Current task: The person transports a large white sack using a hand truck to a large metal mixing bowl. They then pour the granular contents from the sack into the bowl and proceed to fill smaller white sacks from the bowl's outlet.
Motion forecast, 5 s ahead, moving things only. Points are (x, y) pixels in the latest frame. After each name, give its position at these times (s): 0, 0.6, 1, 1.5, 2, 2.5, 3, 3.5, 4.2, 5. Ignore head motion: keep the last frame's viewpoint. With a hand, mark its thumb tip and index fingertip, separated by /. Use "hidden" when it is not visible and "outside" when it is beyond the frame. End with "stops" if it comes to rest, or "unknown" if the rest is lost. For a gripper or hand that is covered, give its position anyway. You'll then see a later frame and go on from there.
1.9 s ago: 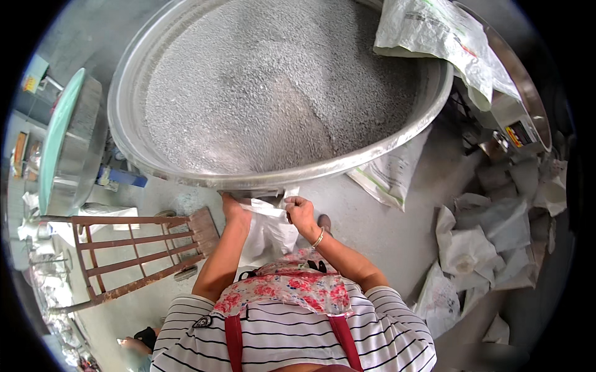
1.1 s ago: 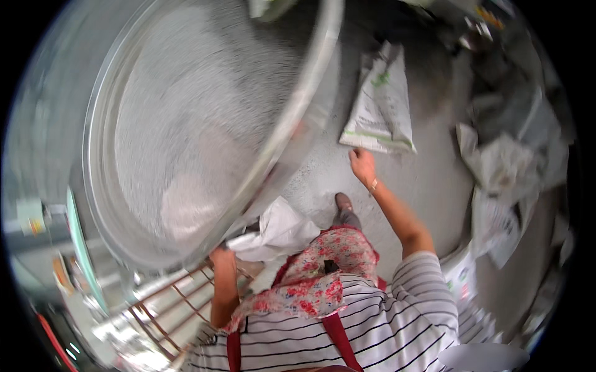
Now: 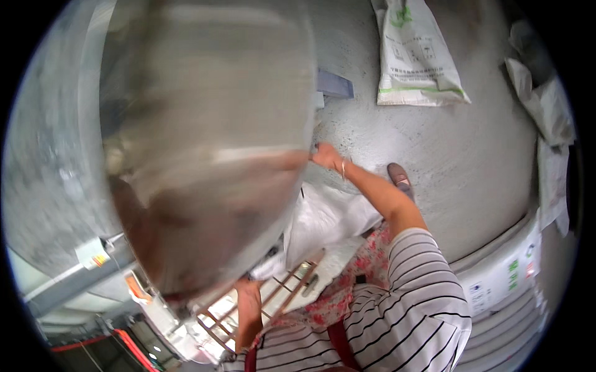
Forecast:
white woven sack: (321, 221) (315, 252) (302, 260) (295, 254) (301, 251) (290, 262) (293, 260) (291, 255) (288, 258) (289, 264)
left hand: (236, 260)/(246, 249) (251, 250)/(257, 241) (250, 259)/(263, 254) (258, 258)/(268, 251) (263, 249)/(273, 245) (253, 258)/(267, 256) (256, 257)/(269, 253) (256, 256)/(267, 249) (256, 259)/(267, 253) (258, 261)/(270, 258)
right hand: (307, 157)/(313, 152) (304, 214)/(311, 218) (313, 222)/(322, 228) (324, 236)/(330, 237) (320, 228)/(329, 235) (265, 261)/(270, 262) (264, 260)/(270, 267) (262, 262)/(268, 265) (262, 264)/(270, 266) (257, 270)/(268, 270)

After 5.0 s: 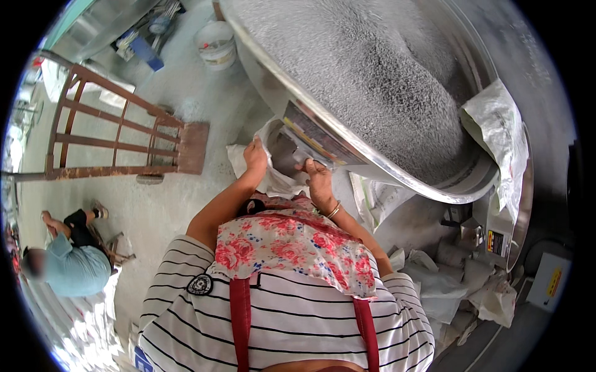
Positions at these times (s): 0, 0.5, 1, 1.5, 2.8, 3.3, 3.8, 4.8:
left hand: (255, 137)/(263, 147) (255, 139)/(260, 151) (254, 142)/(260, 151) (253, 144)/(258, 156) (251, 144)/(256, 156) (253, 144)/(256, 156) (252, 144)/(256, 156) (251, 149)/(255, 158)

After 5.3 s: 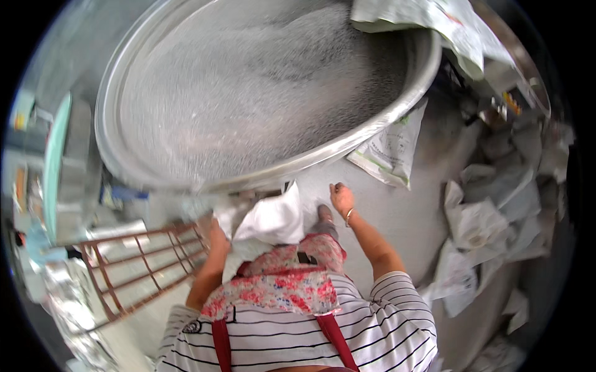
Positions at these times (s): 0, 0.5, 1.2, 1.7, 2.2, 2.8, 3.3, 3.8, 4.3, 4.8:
white woven sack: (270, 219) (265, 207) (267, 208) (264, 223) (257, 234) (249, 232) (245, 222) stops
left hand: (214, 219)/(222, 216) (208, 226)/(216, 227) (211, 232)/(215, 234) (221, 227)/(228, 230) (218, 235)/(229, 238) (216, 214)/(226, 217) (215, 211)/(226, 217) (218, 211)/(228, 219) stops
right hand: (327, 184)/(332, 189) (322, 144)/(326, 145) (301, 143)/(303, 145) (281, 194)/(284, 203) (306, 208)/(310, 209) (280, 202)/(284, 199) (251, 200)/(254, 206) (251, 202)/(254, 210) (253, 201)/(257, 210) (255, 195)/(261, 204)

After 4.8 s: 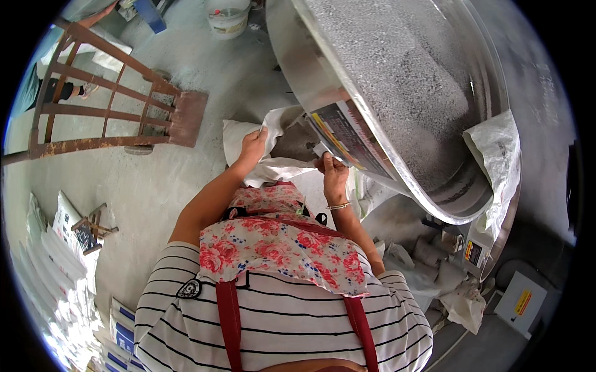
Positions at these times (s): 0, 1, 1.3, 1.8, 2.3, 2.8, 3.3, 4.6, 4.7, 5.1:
white woven sack: (279, 156) (276, 157) (270, 168) (258, 179) (230, 176) (151, 149) (159, 116) (152, 113) stops
left hand: (266, 129)/(264, 141) (247, 182)/(246, 176) (233, 201)/(234, 195) (189, 207)/(192, 202) (166, 214)/(169, 209) (105, 215)/(104, 211) (113, 142)/(114, 142) (425, 223)/(446, 215) (431, 212)/(447, 203) (437, 178)/(443, 164)
right hand: (327, 154)/(320, 162) (322, 172)/(321, 181) (310, 172)/(314, 180) (278, 200)/(280, 199) (261, 209)/(263, 205) (169, 118)/(169, 116) (198, 177)/(203, 177) (363, 227)/(361, 226) (363, 228)/(361, 227) (358, 221)/(361, 225)

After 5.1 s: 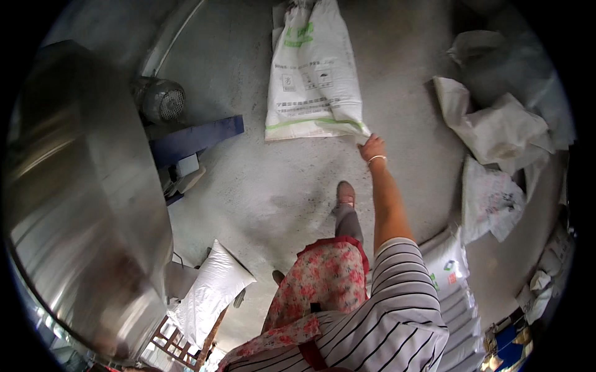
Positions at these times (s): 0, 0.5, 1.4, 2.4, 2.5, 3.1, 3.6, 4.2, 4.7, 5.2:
white sack with green print: (313, 79) (298, 92) (259, 337) (255, 326) (252, 316) (254, 297) (248, 285) (227, 273) (226, 278) (214, 278)
left hand: (124, 362)/(119, 362) (114, 364)/(106, 368) (263, 368)/(264, 363) (225, 341)/(215, 335) (238, 331)/(229, 323) (218, 308)/(227, 307) (188, 289)/(195, 286) (167, 294)/(168, 285) (161, 303)/(160, 293) (162, 311)/(164, 305)
right hand: (358, 146)/(372, 138) (308, 158)/(311, 153) (243, 355)/(242, 341) (246, 336)/(241, 334) (249, 339)/(246, 341) (235, 312)/(229, 303) (212, 298)/(203, 291) (197, 317)/(195, 316) (192, 308)/(183, 304) (195, 184)/(204, 178)

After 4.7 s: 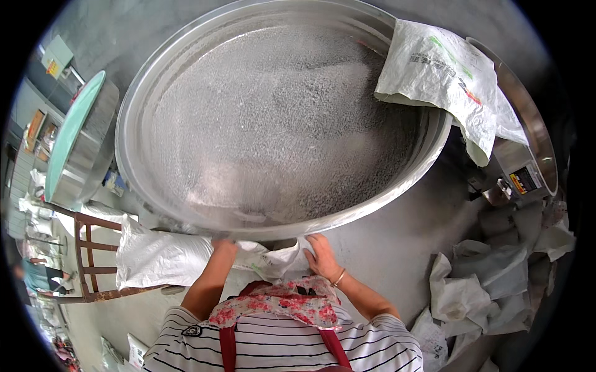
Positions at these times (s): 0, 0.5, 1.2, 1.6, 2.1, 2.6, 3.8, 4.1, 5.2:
white sack with green print: (270, 260) (275, 250) (276, 245) (270, 254) (258, 258) (252, 258) (239, 256) stops
left hand: (220, 218)/(224, 211) (222, 224)/(227, 223) (224, 233)/(227, 232) (217, 212)/(223, 205) (222, 219)/(233, 222) (209, 232)/(215, 236) stops
right hand: (309, 248)/(311, 239) (333, 195)/(337, 198) (317, 181)/(319, 179) (292, 228)/(291, 223) (287, 231)/(292, 232) (290, 238)/(295, 243) (239, 237)/(238, 243) stops

